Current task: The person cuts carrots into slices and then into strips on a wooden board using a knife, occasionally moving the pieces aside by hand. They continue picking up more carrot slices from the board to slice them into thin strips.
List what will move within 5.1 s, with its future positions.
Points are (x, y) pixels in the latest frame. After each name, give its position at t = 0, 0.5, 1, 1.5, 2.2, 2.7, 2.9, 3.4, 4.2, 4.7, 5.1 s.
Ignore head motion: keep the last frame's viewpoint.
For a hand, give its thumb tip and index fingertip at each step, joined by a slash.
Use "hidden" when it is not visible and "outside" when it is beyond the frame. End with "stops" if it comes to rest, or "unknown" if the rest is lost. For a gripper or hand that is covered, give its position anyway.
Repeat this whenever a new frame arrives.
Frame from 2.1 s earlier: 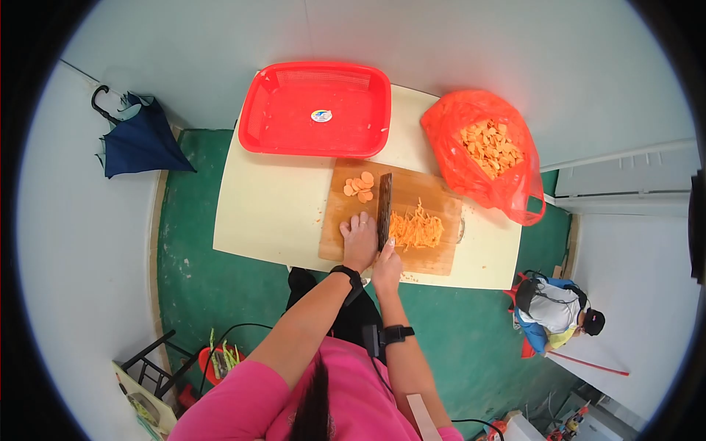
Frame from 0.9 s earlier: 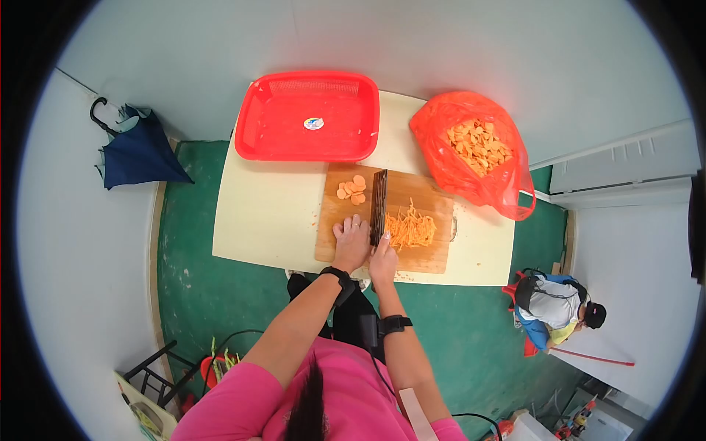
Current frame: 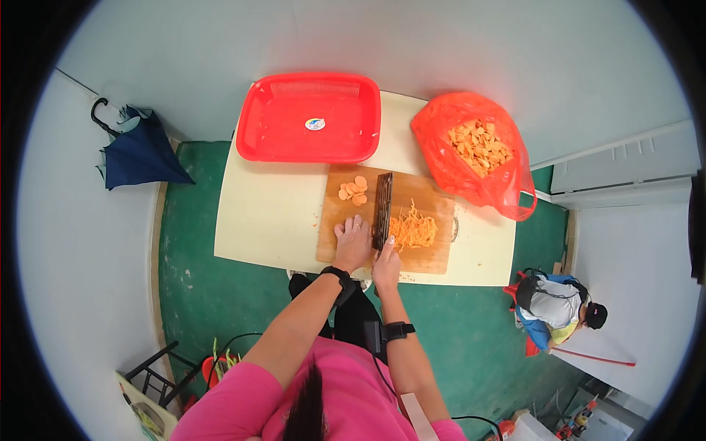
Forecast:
dark cleaver: (382, 212) (377, 210) (380, 210) (378, 213) (379, 214) (381, 210) (390, 211) (402, 209) (394, 210) (395, 208) (388, 209)
right hand: (391, 237)/(375, 260) (386, 236)/(374, 257) (391, 237)/(376, 261) (387, 239)/(376, 259) (391, 241)/(376, 263) (392, 234)/(376, 256) (398, 239)/(379, 260) (413, 238)/(393, 258) (406, 239)/(388, 261) (408, 237)/(389, 258) (402, 236)/(387, 257)

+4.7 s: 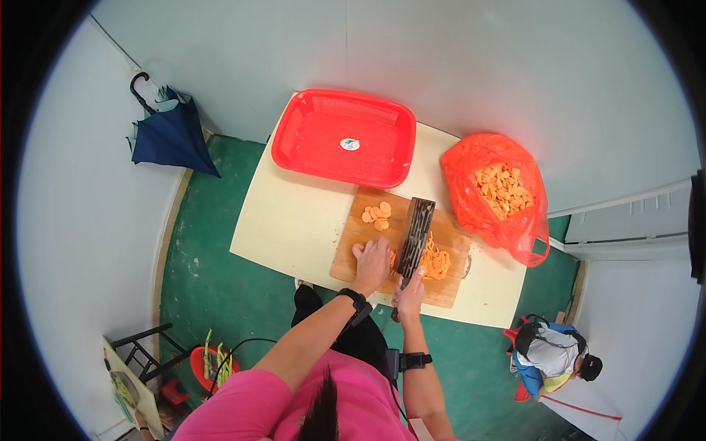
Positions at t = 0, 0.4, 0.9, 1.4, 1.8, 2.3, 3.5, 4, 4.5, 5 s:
dark cleaver: (415, 238) (408, 238) (401, 241) (404, 241) (405, 241) (404, 243) (383, 252) (373, 263) (411, 253) (397, 241)
small stack of round carrot slices: hidden hidden (365, 217) (368, 214) (359, 221) (369, 257) (333, 233) (341, 250) (366, 251) (358, 234)
left hand: (388, 251)/(388, 247) (388, 253)/(386, 247) (359, 219)/(358, 209) (368, 221)/(368, 211) (359, 224)/(354, 219) (369, 258)/(369, 253) (334, 238)/(333, 231) (341, 253)/(339, 247) (364, 254)/(364, 248) (356, 234)/(355, 230)
right hand: (423, 268)/(402, 285) (418, 266)/(399, 284) (409, 264)/(388, 281) (412, 264)/(392, 281) (412, 266)/(390, 282) (409, 268)/(389, 285) (403, 274)/(390, 295) (392, 280)/(384, 304) (423, 275)/(399, 291) (403, 261)/(376, 271)

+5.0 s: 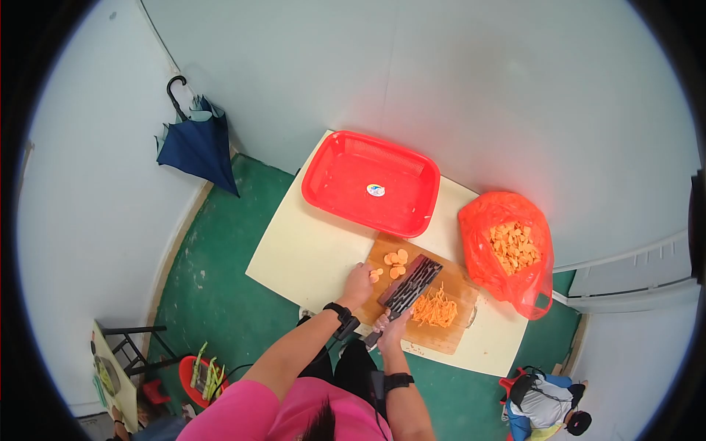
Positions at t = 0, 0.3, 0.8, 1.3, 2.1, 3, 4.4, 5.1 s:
dark cleaver: (410, 288) (425, 296) (413, 291) (441, 299) (417, 293) stops
small stack of round carrot slices: (374, 277) (379, 273) (359, 293) (364, 294) (372, 296) (381, 293) hidden hidden
left hand: (372, 276)/(372, 272) (377, 274)/(379, 269) (356, 296)/(357, 289) (391, 312)/(402, 290) (370, 296)/(369, 290) (379, 296)/(381, 287) (378, 299)/(381, 296) (377, 292)/(381, 286)
right hand: (413, 306)/(387, 314) (426, 315)/(400, 322) (415, 310)/(390, 316) (442, 321)/(416, 329) (419, 314)/(394, 323) (421, 315)/(398, 325) stops

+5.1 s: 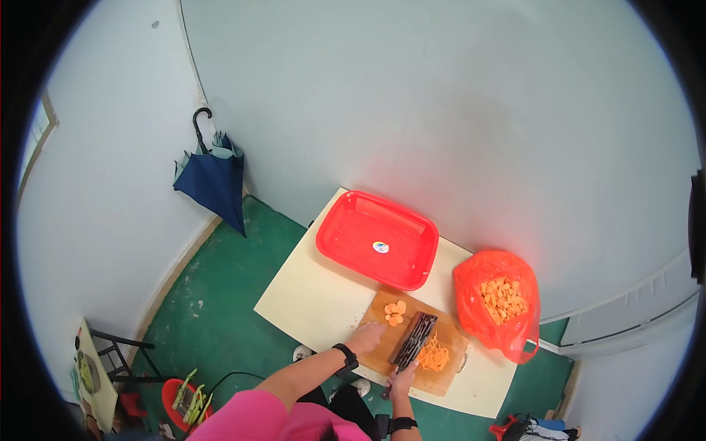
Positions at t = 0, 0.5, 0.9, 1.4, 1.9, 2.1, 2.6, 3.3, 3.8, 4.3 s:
small stack of round carrot slices: hidden (381, 330) (380, 328) (379, 327) (381, 329) (381, 330) (380, 332) (386, 335) (395, 347) (396, 346)
left hand: (377, 336)/(380, 331) (381, 333)/(380, 326) (377, 331)/(377, 324) (377, 327)/(375, 324) (375, 327)/(372, 325) (377, 329)/(373, 327) (373, 330)/(369, 330) (381, 332)/(378, 331) (385, 343)/(384, 343) (389, 346)/(387, 343)

